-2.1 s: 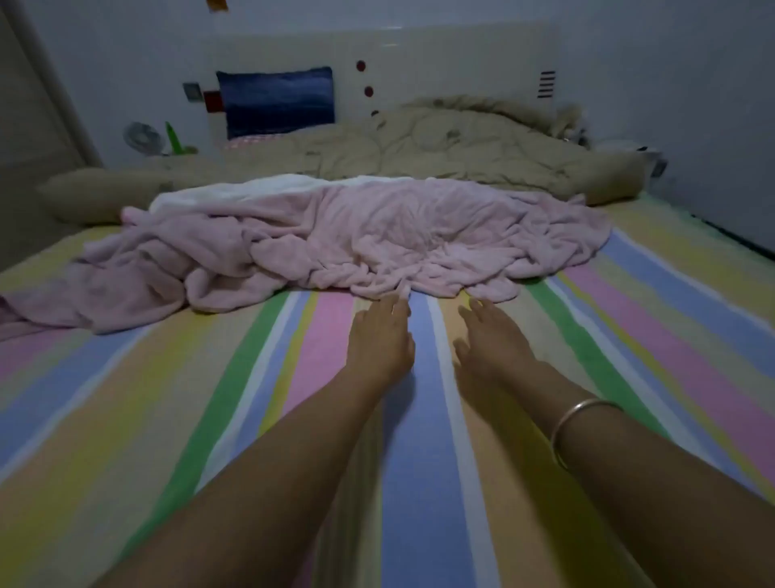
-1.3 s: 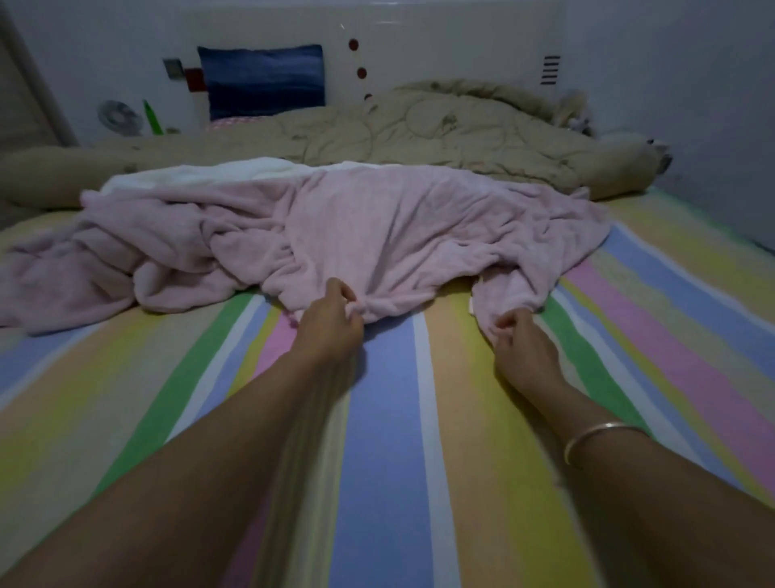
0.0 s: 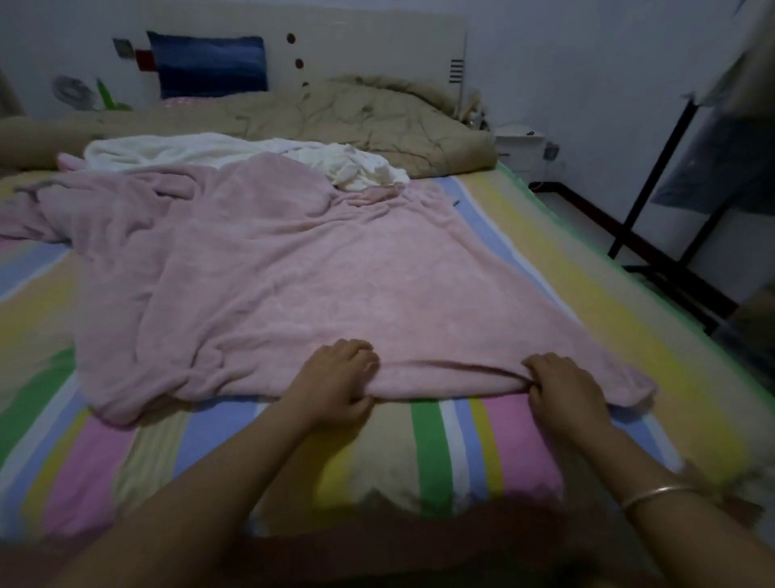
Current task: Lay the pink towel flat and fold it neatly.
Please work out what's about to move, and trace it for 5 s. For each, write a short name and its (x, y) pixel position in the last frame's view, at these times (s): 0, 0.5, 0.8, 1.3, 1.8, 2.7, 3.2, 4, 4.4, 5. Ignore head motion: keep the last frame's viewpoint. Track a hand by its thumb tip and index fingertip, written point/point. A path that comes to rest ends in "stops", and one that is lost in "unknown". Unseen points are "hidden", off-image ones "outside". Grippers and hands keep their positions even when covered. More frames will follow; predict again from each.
pink fleece towel: (309, 279) (353, 299) (358, 309) (401, 295) (500, 299) (426, 298) (357, 289) (342, 310) stops
left hand: (371, 397)/(371, 369) (407, 452)/(407, 442) (484, 366)/(479, 381) (634, 433)/(621, 403) outside (298, 373)/(301, 362) (241, 349)/(241, 339) (252, 438)/(270, 453) (426, 300)/(429, 296) (450, 229)/(440, 223)
right hand: (537, 389)/(529, 367) (546, 425)/(566, 432) (586, 316)/(585, 326) (542, 301)/(542, 321) (689, 305)/(700, 313) (397, 376)/(400, 358) (319, 375)/(324, 381) (317, 477)/(300, 484) (499, 291)/(487, 288) (492, 213)/(490, 225)

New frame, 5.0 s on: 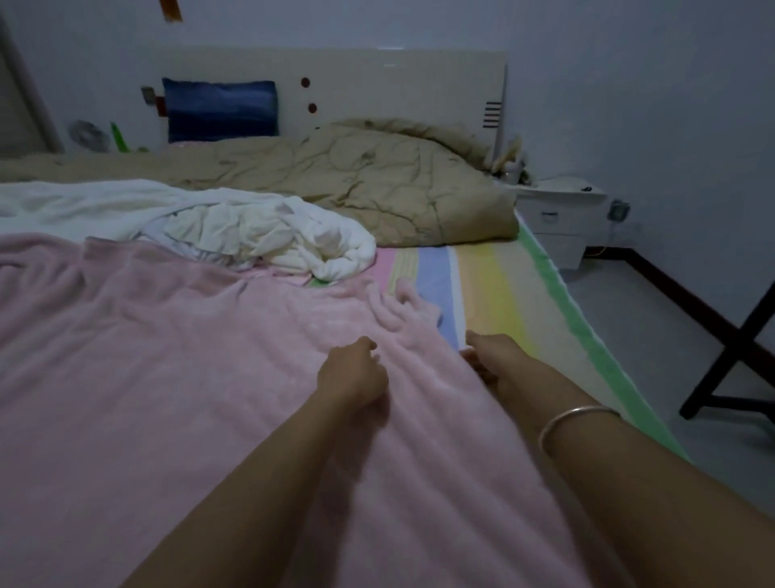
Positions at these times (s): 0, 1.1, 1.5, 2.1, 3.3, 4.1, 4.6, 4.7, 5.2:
pink fleece towel: (206, 394) (369, 338) (387, 346) (370, 487) (279, 401) (279, 401) (279, 401) (279, 401) outside
left hand: (378, 359)/(372, 340) (497, 301)/(476, 279) (489, 294)/(474, 284) (681, 582)/(641, 504) unknown
right hand: (466, 333)/(458, 357) (544, 274)/(566, 280) (508, 337)/(515, 318) (705, 507)/(719, 557) outside outside unknown

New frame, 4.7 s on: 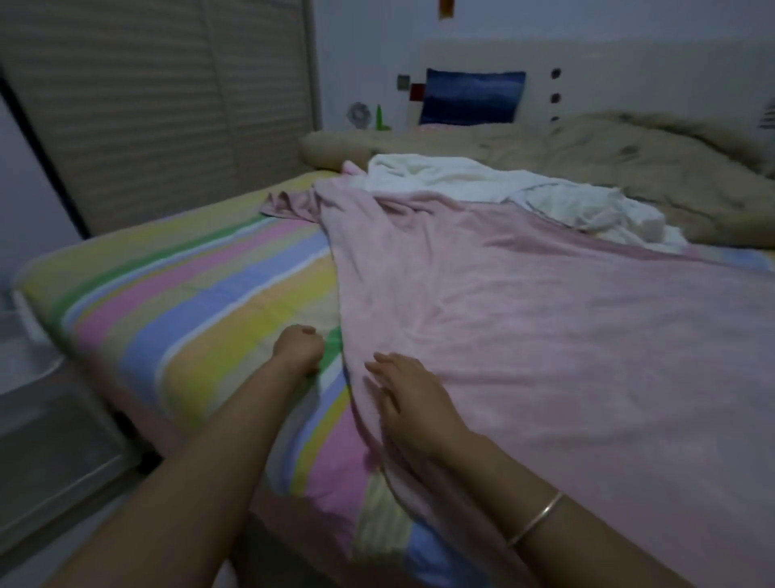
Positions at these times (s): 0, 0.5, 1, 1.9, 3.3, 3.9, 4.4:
pink fleece towel: (539, 339) (452, 275) (483, 265) (405, 244) (281, 259) (228, 251) (221, 236)
left hand: (314, 342)/(320, 336) (311, 282)/(316, 274) (379, 255)/(393, 252) (270, 226)/(270, 228) (156, 274)/(162, 274) (81, 240)/(81, 249) (125, 267)/(124, 274)
right hand: (377, 383)/(371, 369) (341, 307)/(343, 287) (438, 241)/(447, 239) (267, 220)/(259, 224) (185, 239)/(182, 229) (143, 255)/(144, 246) (140, 254)/(158, 252)

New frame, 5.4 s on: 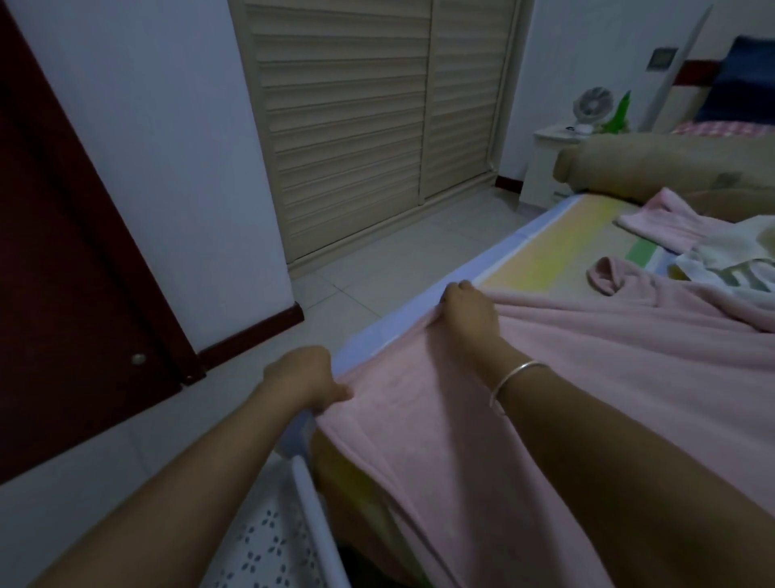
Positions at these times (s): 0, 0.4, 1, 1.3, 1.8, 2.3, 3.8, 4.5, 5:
pink fleece towel: (642, 406) (720, 423) (755, 395) (718, 340) (679, 291) (634, 298) (735, 397) outside outside
left hand: (353, 391)/(321, 387) (494, 319)/(501, 303) (642, 279)/(604, 276) (586, 192)/(579, 197) (557, 224)/(557, 218) (568, 230)/(572, 234) (459, 330)/(438, 315) (371, 369)/(345, 373) outside
right hand: (455, 304)/(452, 298) (538, 317)/(525, 293) (686, 293)/(696, 271) (685, 208)/(677, 205) (618, 239)/(619, 229) (605, 239)/(611, 242) (499, 380)/(499, 348) (418, 544)/(429, 513) outside

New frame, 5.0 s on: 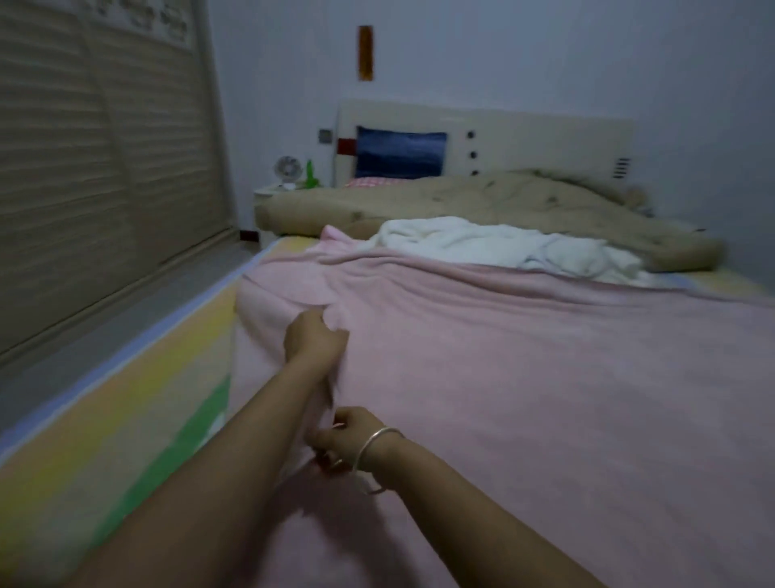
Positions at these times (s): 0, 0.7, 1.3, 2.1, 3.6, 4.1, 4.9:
pink fleece towel: (533, 388) (695, 422) outside outside outside outside outside
left hand: (344, 329)/(334, 324) outside outside outside outside outside outside
right hand: (311, 441)/(319, 443) outside outside outside outside outside outside

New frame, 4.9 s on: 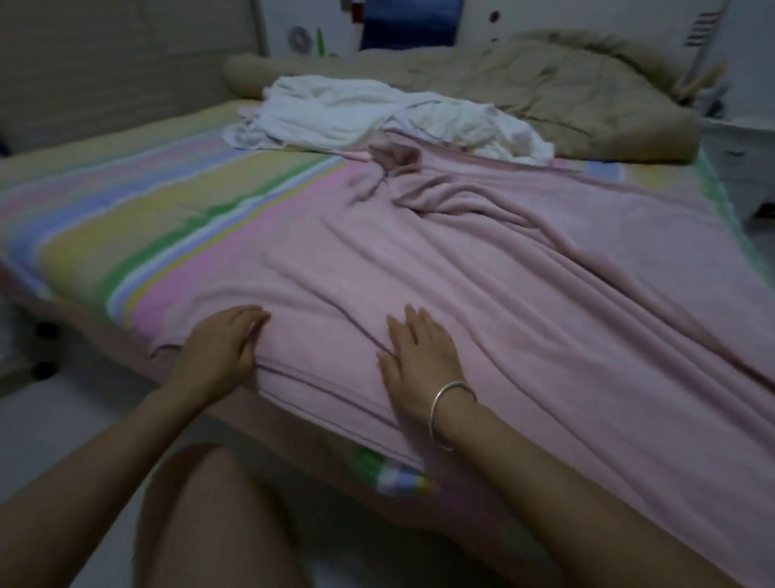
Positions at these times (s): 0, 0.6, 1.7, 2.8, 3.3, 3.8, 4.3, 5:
pink fleece towel: (496, 303) (420, 292) (464, 305) (510, 258) (545, 231) (546, 229) (588, 193) (599, 206)
left hand: (251, 338)/(260, 321) (195, 325)/(202, 297) (427, 316)/(424, 290) (653, 228)/(627, 195) (666, 215)/(668, 204) (560, 186)/(543, 181) (654, 177)/(655, 160) (658, 206)/(650, 174)
right hand: (383, 349)/(391, 316) (290, 381)/(288, 368) (527, 361)/(542, 334) (690, 224)/(696, 230) (693, 212)/(687, 215) (582, 213)/(580, 216) (690, 170)/(691, 172) (661, 181)/(660, 193)

